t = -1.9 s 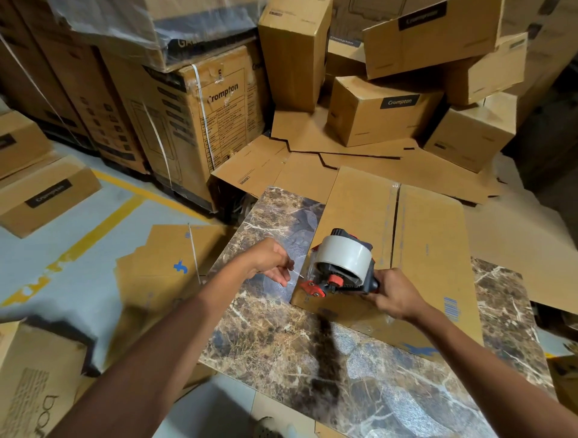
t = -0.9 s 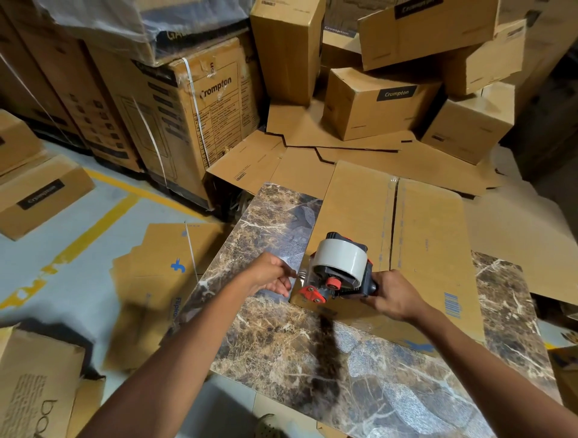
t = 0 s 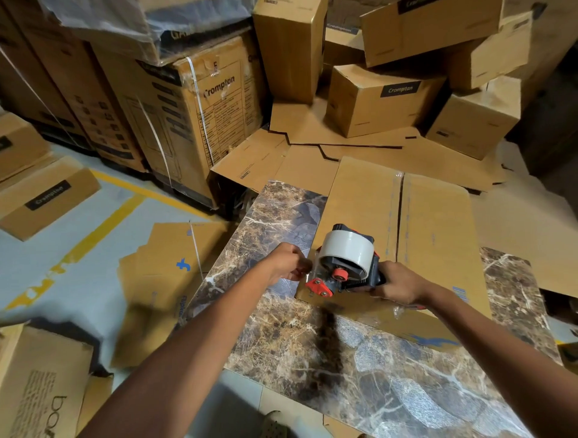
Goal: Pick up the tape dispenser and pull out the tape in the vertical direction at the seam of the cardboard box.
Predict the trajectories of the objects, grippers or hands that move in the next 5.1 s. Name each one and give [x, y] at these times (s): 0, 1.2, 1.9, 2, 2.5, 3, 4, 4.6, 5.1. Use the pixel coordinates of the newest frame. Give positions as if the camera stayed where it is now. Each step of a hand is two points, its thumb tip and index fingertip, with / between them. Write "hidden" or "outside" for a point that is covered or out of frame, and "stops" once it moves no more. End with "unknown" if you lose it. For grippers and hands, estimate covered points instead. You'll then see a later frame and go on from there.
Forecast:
red and black tape dispenser: [346, 262] [371, 273] [410, 285] [407, 284] [449, 294] [454, 296] [511, 314] [536, 322] [519, 317]
brown cardboard box with blue barcode: [397, 246] [410, 249] [415, 243] [414, 243] [420, 248] [419, 251] [422, 250] [423, 252] [428, 256]
left hand: [307, 265]/[305, 262] [309, 292]/[331, 257] [346, 300]/[352, 268] [356, 300]/[359, 265] [355, 306]/[366, 264] [390, 326]/[408, 282] [422, 333]/[441, 294] [430, 334]/[436, 294] [426, 334]/[441, 293]
right hand: [367, 292]/[365, 286] [381, 298]/[384, 296] [421, 308]/[424, 310] [425, 308]/[423, 308] [458, 319]/[463, 318] [475, 320]/[484, 325] [515, 336]/[535, 343] [524, 336]/[558, 346] [518, 341]/[516, 336]

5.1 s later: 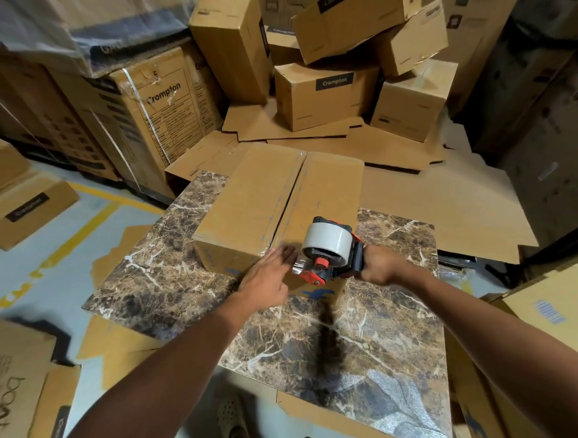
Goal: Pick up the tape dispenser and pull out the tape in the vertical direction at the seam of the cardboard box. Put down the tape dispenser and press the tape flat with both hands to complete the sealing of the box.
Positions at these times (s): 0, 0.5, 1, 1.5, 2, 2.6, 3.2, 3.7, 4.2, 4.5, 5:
red and black tape dispenser: [330, 250] [358, 262] [389, 277] [392, 287] [385, 282] [402, 298] stops
brown cardboard box with blue barcode: [284, 213] [285, 211] [287, 210] [291, 210] [292, 210] [296, 211] [298, 211] [294, 208] stops
left hand: [284, 280]/[297, 244] [316, 293]/[327, 256] [316, 289]/[325, 256] [358, 259]/[364, 258] [351, 261]/[354, 260] [361, 270]/[360, 272] [369, 257]/[370, 252] [339, 249]/[346, 236] [346, 272]/[352, 251] [346, 276]/[351, 248] [344, 279]/[340, 249]
right hand: [345, 275]/[347, 272] [387, 281]/[394, 282] [424, 296]/[430, 294] [432, 306]/[442, 305] [428, 299]/[438, 299] [389, 323]/[398, 326] [386, 305]/[399, 327] [370, 242]/[366, 235] [365, 240]/[357, 241] [368, 254]/[366, 247] [339, 267]/[346, 241]

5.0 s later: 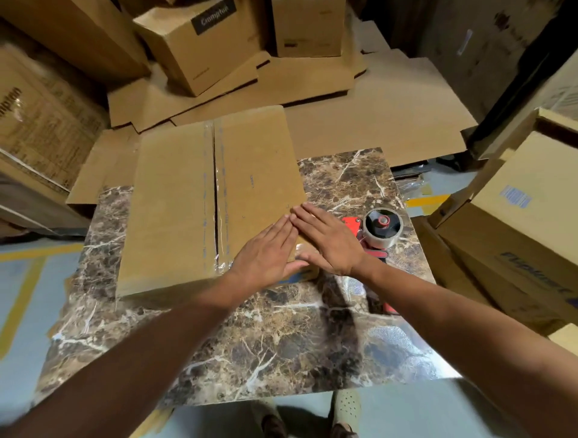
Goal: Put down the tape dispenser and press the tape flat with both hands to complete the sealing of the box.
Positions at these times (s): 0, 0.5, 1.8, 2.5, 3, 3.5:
brown cardboard box with blue barcode: [217, 203] [214, 203] [201, 205] [197, 205] [195, 205] [200, 202]
left hand: [308, 260]/[292, 224] [302, 278]/[294, 223] [227, 271]/[229, 230] [210, 283]/[209, 236] [133, 255]/[139, 246] [115, 249]/[120, 240]
right hand: [298, 249]/[295, 213] [298, 265]/[293, 215] [224, 270]/[245, 241] [206, 272]/[233, 239] [186, 271]/[208, 246] [290, 231]/[307, 219]

